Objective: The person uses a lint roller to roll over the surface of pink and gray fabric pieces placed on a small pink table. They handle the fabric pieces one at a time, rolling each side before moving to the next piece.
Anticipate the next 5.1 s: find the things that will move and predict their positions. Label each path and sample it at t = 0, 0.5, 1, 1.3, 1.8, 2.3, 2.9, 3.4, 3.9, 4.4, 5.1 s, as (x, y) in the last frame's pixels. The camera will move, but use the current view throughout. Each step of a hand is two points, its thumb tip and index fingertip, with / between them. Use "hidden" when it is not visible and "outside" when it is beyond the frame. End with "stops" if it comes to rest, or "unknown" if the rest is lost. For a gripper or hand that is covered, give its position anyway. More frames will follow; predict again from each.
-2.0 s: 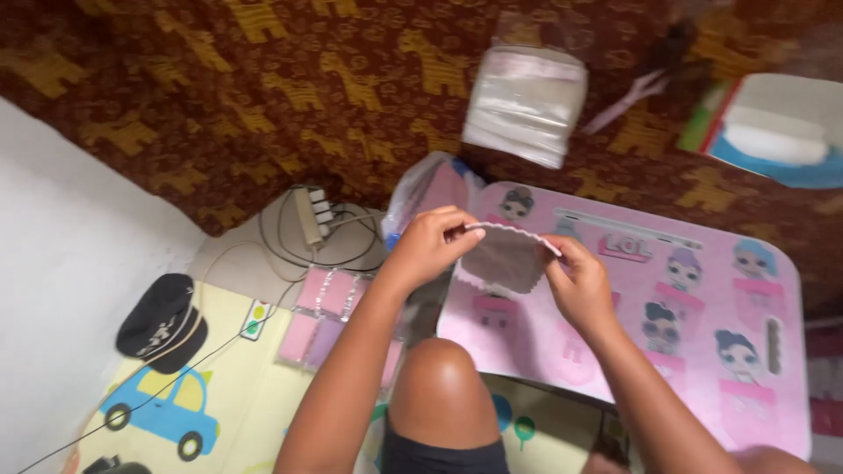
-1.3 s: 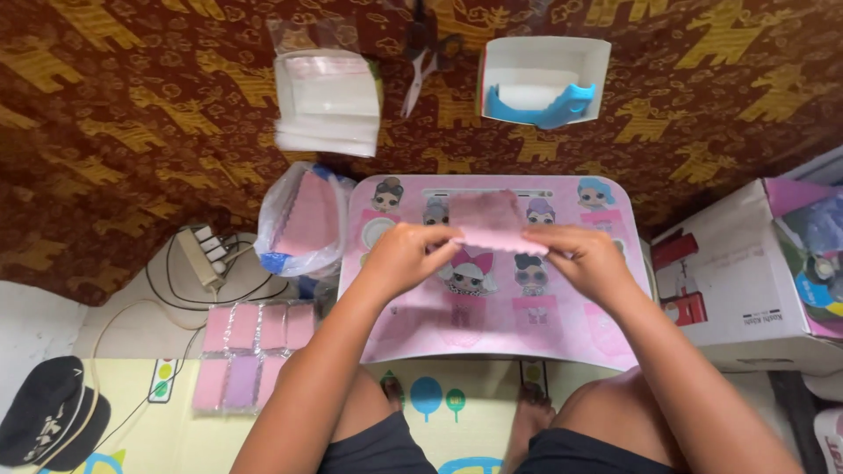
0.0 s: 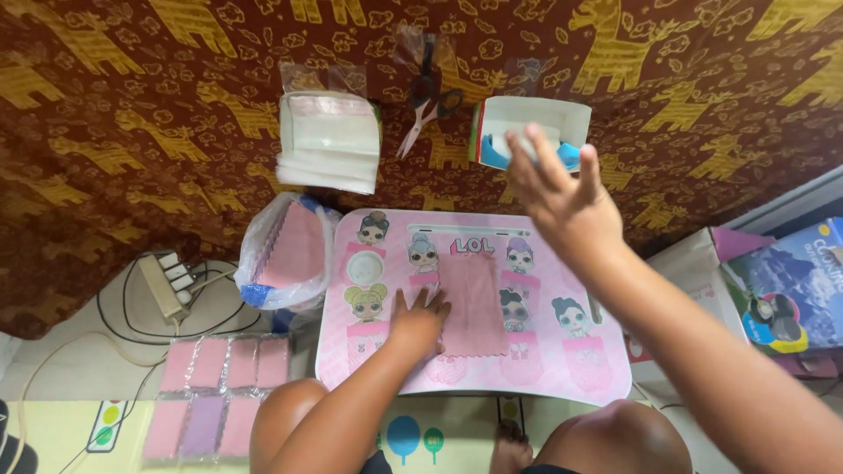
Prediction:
blue lint roller: (527, 149) (568, 142) (500, 297) (487, 252) (491, 244) (488, 261) (497, 333) (496, 328) (493, 291) (488, 251) (467, 257)
left hand: (440, 350)/(448, 305) (443, 353)/(447, 306) (444, 354)/(445, 303) (443, 355)/(445, 302) (439, 357)/(444, 303) (439, 356)/(442, 302) (438, 357)/(442, 303) (437, 358)/(441, 303) (439, 358)/(439, 300) (438, 356)/(437, 299) (439, 354)/(429, 298)
right hand: (559, 180)/(517, 165) (595, 201)/(617, 150) (510, 331)/(509, 304) (497, 290)/(496, 264) (507, 268)/(510, 247) (496, 286)/(499, 268) (507, 341)/(511, 330) (504, 345)/(512, 333) (501, 312)/(506, 300) (494, 279)/(500, 261) (473, 285)/(476, 269)

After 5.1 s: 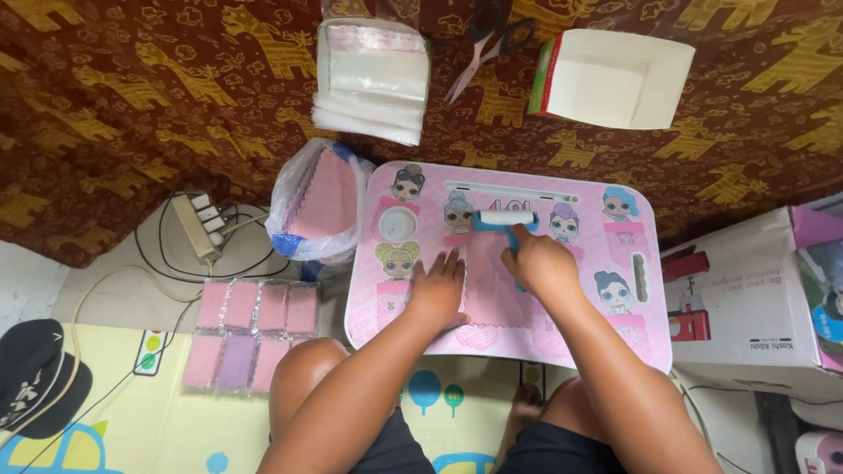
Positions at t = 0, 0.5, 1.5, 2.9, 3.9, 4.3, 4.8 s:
blue lint roller: (507, 224) (505, 213) (499, 294) (493, 263) (493, 325) (513, 293) (506, 216)
left hand: (467, 320)/(461, 263) (468, 321)/(461, 263) (461, 318)/(456, 259) (445, 307)/(442, 255) (448, 301)/(443, 256) (469, 312)/(464, 257) (465, 316)/(463, 261)
right hand: (510, 253)/(514, 236) (509, 241)/(514, 224) (508, 309)/(512, 295) (490, 291)/(500, 274) (499, 338)/(505, 325) (522, 312)/(526, 298) (507, 248)/(510, 229)

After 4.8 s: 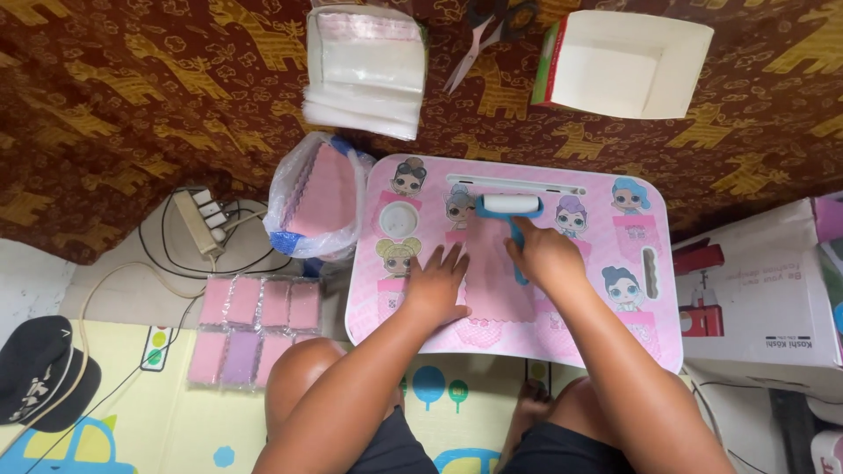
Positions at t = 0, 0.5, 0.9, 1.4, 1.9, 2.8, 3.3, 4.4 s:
blue lint roller: (510, 211) (510, 250) (518, 338) (533, 245) (531, 211) (557, 242) (511, 223) (510, 256)
left hand: (468, 313)/(466, 257) (467, 298)/(466, 255) (475, 312)/(470, 256) (470, 313)/(470, 252) (466, 313)/(466, 252) (462, 312)/(453, 245) (467, 341)/(469, 286) (456, 318)/(448, 276)
right hand: (511, 244)/(514, 224) (513, 274)/(519, 261) (523, 349)/(531, 338) (533, 275)/(540, 261) (538, 245)/(539, 224) (608, 260)/(595, 244) (558, 227)/(545, 212) (557, 259)/(540, 245)

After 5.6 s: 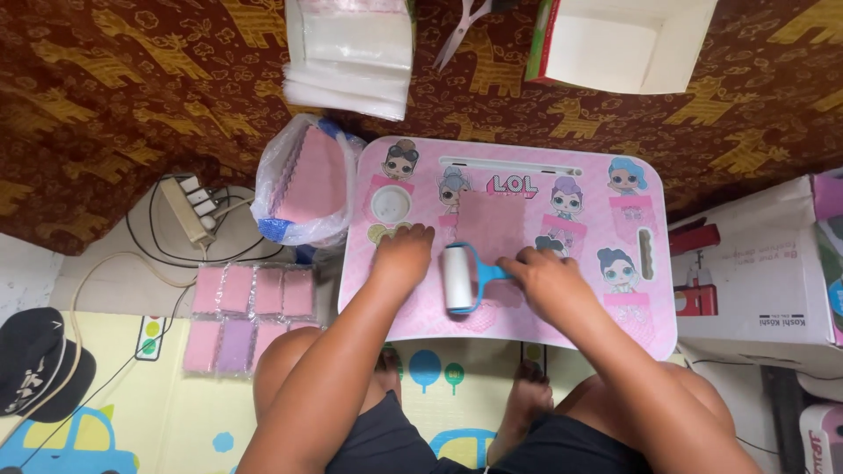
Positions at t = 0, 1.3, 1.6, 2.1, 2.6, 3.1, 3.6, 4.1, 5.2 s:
blue lint roller: (468, 276) (479, 290) (498, 292) (536, 304) (529, 196) (532, 228) (543, 276) (523, 209) (522, 248)
left hand: (421, 257)/(427, 236) (435, 256)/(449, 233) (454, 276)/(458, 242) (465, 298)/(466, 248) (463, 299)/(465, 248) (459, 296)/(462, 246) (462, 298)/(461, 245) (458, 299)/(461, 245) (451, 300)/(446, 244)
right hand: (518, 282)/(500, 265) (529, 298)/(513, 281) (546, 303)/(533, 287) (556, 333)/(547, 303) (534, 236)/(531, 214) (535, 257)/(532, 241) (573, 301)/(565, 274) (573, 213)/(549, 197) (575, 249)/(547, 238)

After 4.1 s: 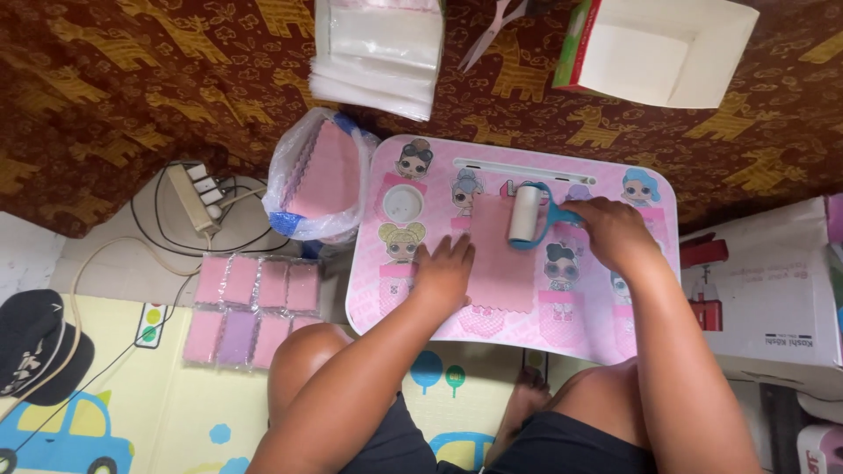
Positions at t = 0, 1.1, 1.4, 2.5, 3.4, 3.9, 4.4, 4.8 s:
blue lint roller: (535, 215) (532, 256) (482, 253) (490, 295) (607, 222) stops
left hand: (465, 301)/(471, 247) (458, 302)/(455, 245) (446, 293)/(445, 239) (435, 260)/(438, 247) (478, 312)/(486, 280) (474, 313)/(479, 293) (472, 303)/(476, 292) (473, 304)/(478, 291)
right hand: (585, 221)/(562, 204) (587, 257)/(558, 244) (537, 260)/(505, 240) (534, 300)/(505, 290) (586, 259)/(597, 237) (558, 276)/(560, 258) (542, 299)/(537, 296) (542, 295)/(536, 294)

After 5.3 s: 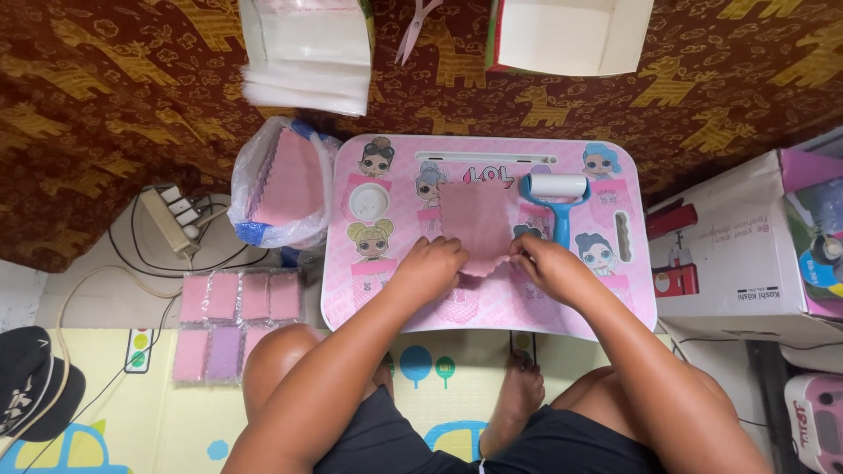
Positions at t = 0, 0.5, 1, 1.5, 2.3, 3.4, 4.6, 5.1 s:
pink and gray cloth: (476, 229) (488, 254) (480, 260) (477, 253) stops
blue lint roller: (557, 198) (557, 198) (557, 198) (557, 198) (557, 198) (454, 202) (468, 206) (453, 205)
left hand: (454, 273)/(457, 265) (461, 251)/(465, 243) (439, 216)/(438, 184) (454, 295)/(454, 238) (448, 291)/(445, 234) (444, 297)/(428, 237) stops
right hand: (515, 261)/(514, 254) (518, 269)/(515, 262) (517, 216)/(529, 177) (481, 282)/(482, 241) (555, 220)/(586, 207) (514, 213)/(490, 194) (531, 213)/(503, 194) (516, 214)/(491, 193)

